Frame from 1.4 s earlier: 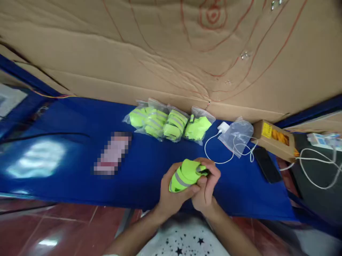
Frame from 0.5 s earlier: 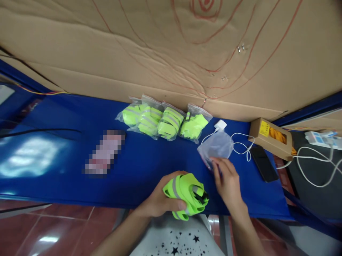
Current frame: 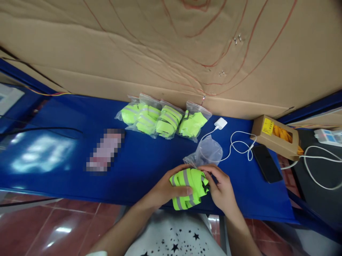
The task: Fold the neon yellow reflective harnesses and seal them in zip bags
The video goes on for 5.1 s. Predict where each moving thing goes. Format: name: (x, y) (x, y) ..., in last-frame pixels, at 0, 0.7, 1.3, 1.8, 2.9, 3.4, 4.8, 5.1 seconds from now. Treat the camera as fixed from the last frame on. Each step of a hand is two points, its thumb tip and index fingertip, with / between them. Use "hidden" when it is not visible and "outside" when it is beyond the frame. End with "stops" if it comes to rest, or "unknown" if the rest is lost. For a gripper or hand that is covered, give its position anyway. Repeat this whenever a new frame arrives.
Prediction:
neon yellow reflective harness: (189, 188) (189, 177) (178, 173) (165, 170) (162, 166) (178, 172) (167, 167) (166, 163)
clear zip bag: (206, 154) (201, 153) (189, 149) (176, 149) (173, 151) (183, 156) (163, 156) (161, 157)
left hand: (193, 192)/(191, 167) (197, 175)/(184, 171) (184, 169)/(176, 164) (161, 163)/(162, 161) (154, 161)/(153, 158) (173, 183)/(166, 168) (173, 185)/(175, 159) (175, 182)/(177, 162)
right hand: (205, 172)/(198, 170) (203, 180)/(193, 174) (196, 173)/(192, 171) (181, 178)/(178, 177) (175, 180)/(174, 175) (177, 184)/(185, 166) (169, 183)/(184, 159) (166, 176)/(183, 158)

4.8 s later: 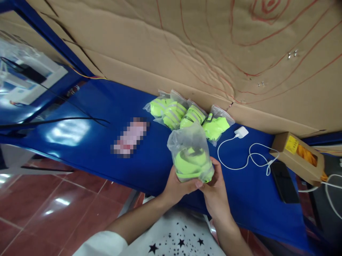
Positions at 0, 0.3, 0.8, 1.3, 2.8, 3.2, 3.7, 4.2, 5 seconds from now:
neon yellow reflective harness: (192, 164) (189, 159) (185, 157) (198, 158) (190, 171) (183, 169) (185, 169) (187, 172) (187, 173)
clear zip bag: (190, 153) (186, 153) (182, 154) (198, 162) (191, 170) (185, 168) (187, 168) (188, 171) (188, 172)
left hand: (201, 182)/(200, 158) (200, 180)/(199, 161) (184, 170)/(193, 157) (196, 190)/(202, 171) (205, 160)/(207, 156) (202, 155)/(199, 155) (201, 148)/(200, 149) (197, 144)/(201, 144) (198, 149)/(202, 143)
right hand: (195, 179)/(206, 159) (190, 172)/(205, 158) (188, 172)/(201, 158) (202, 163)/(212, 157) (218, 170)/(219, 170) (211, 168)/(208, 167) (214, 162)/(213, 162) (214, 160)/(215, 162) (212, 160)/(213, 161)

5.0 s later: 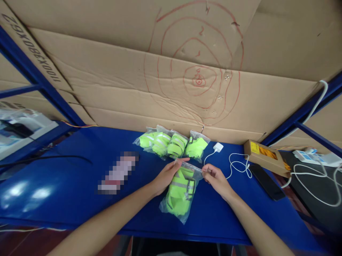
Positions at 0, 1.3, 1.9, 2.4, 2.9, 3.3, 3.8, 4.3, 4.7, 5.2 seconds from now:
neon yellow reflective harness: (181, 193) (182, 202) (181, 203) (182, 203) (182, 203) (183, 202) (184, 208) (182, 199) (181, 199) (181, 194)
clear zip bag: (181, 191) (182, 200) (181, 202) (182, 203) (182, 203) (183, 202) (184, 208) (182, 199) (181, 199) (181, 193)
left hand: (185, 162)/(189, 160) (191, 176)/(194, 167) (192, 174)/(192, 169) (193, 172)/(190, 174) (193, 175)/(190, 177) (190, 171)/(190, 175) (194, 178)/(192, 180) (190, 171)/(187, 175) (191, 181)/(191, 185) (187, 170)/(187, 173)
right hand: (200, 172)/(202, 175) (196, 175)/(198, 179) (194, 180)/(195, 180) (195, 178)/(194, 178) (192, 179)/(192, 177) (196, 175)/(195, 176) (194, 181)/(193, 182) (196, 177)/(196, 180) (192, 186)/(191, 190) (196, 176)/(197, 180)

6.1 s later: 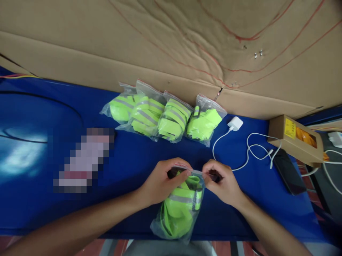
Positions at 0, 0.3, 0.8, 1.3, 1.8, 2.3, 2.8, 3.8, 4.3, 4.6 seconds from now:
neon yellow reflective harness: (181, 206) (181, 208) (181, 215) (183, 212) (193, 203) (198, 164) (194, 152) (231, 129) stops
clear zip bag: (180, 206) (180, 207) (180, 213) (183, 210) (194, 200) (200, 162) (195, 150) (231, 127) stops
neon yellow reflective harness: (121, 107) (121, 107) (121, 107) (121, 107) (121, 107) (121, 107) (121, 107) (123, 107) (114, 115) (195, 160)
clear zip bag: (119, 105) (119, 105) (119, 105) (119, 105) (119, 105) (119, 105) (119, 105) (123, 105) (125, 111) (207, 162)
left hand: (190, 170)/(191, 173) (191, 172)/(193, 175) (193, 179)/(196, 181) (193, 181)/(194, 187) (188, 173)/(191, 190) (179, 159)/(178, 141) (186, 163)/(179, 149) (128, 91)/(112, 77) (117, 139)/(102, 98) (185, 167)/(204, 157)
right hand: (202, 174)/(204, 177) (202, 177)/(203, 179) (198, 183)/(200, 187) (198, 185)/(197, 187) (213, 172)/(207, 177) (205, 181)/(197, 166) (220, 156)/(217, 143) (238, 149)/(241, 136) (220, 175)/(228, 154) (222, 170)/(217, 168)

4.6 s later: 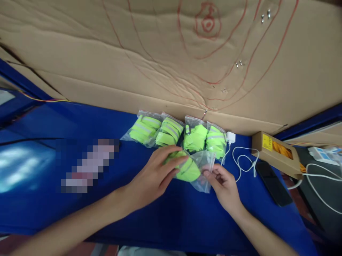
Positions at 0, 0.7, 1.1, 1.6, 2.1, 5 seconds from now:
neon yellow reflective harness: (184, 167) (177, 163) (177, 163) (178, 165) (177, 167) (184, 165)
clear zip bag: (194, 169) (184, 170) (183, 170) (183, 170) (184, 171) hidden
left hand: (174, 169)/(188, 160) (195, 196)/(192, 191) (194, 196)/(192, 192) (189, 194)/(187, 199) (188, 197)/(188, 202) (172, 181)/(175, 157)
right hand: (205, 173)/(202, 173) (193, 189)/(193, 184) (195, 191)/(192, 188) (196, 190)/(195, 194) (194, 194)/(198, 200) unknown

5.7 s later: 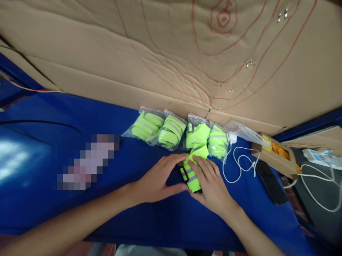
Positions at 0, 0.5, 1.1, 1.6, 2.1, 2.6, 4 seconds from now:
neon yellow reflective harness: (193, 171) (194, 167) (201, 165) stops
zip bag with neon yellow harness: (172, 131) (168, 135) (188, 167) (173, 158) (173, 158) (173, 160) (183, 135)
left hand: (184, 184)/(188, 157) (154, 138)/(161, 134) (161, 168)/(170, 171) (183, 186)/(185, 187) (185, 188)/(189, 182) (180, 187)/(183, 188) (137, 132)/(136, 131)
right hand: (189, 185)/(188, 162) (188, 189)/(194, 161) (209, 172)/(209, 175) (185, 193)/(185, 185) (188, 188)/(187, 188) (187, 188)/(187, 191) (206, 114)/(203, 112)

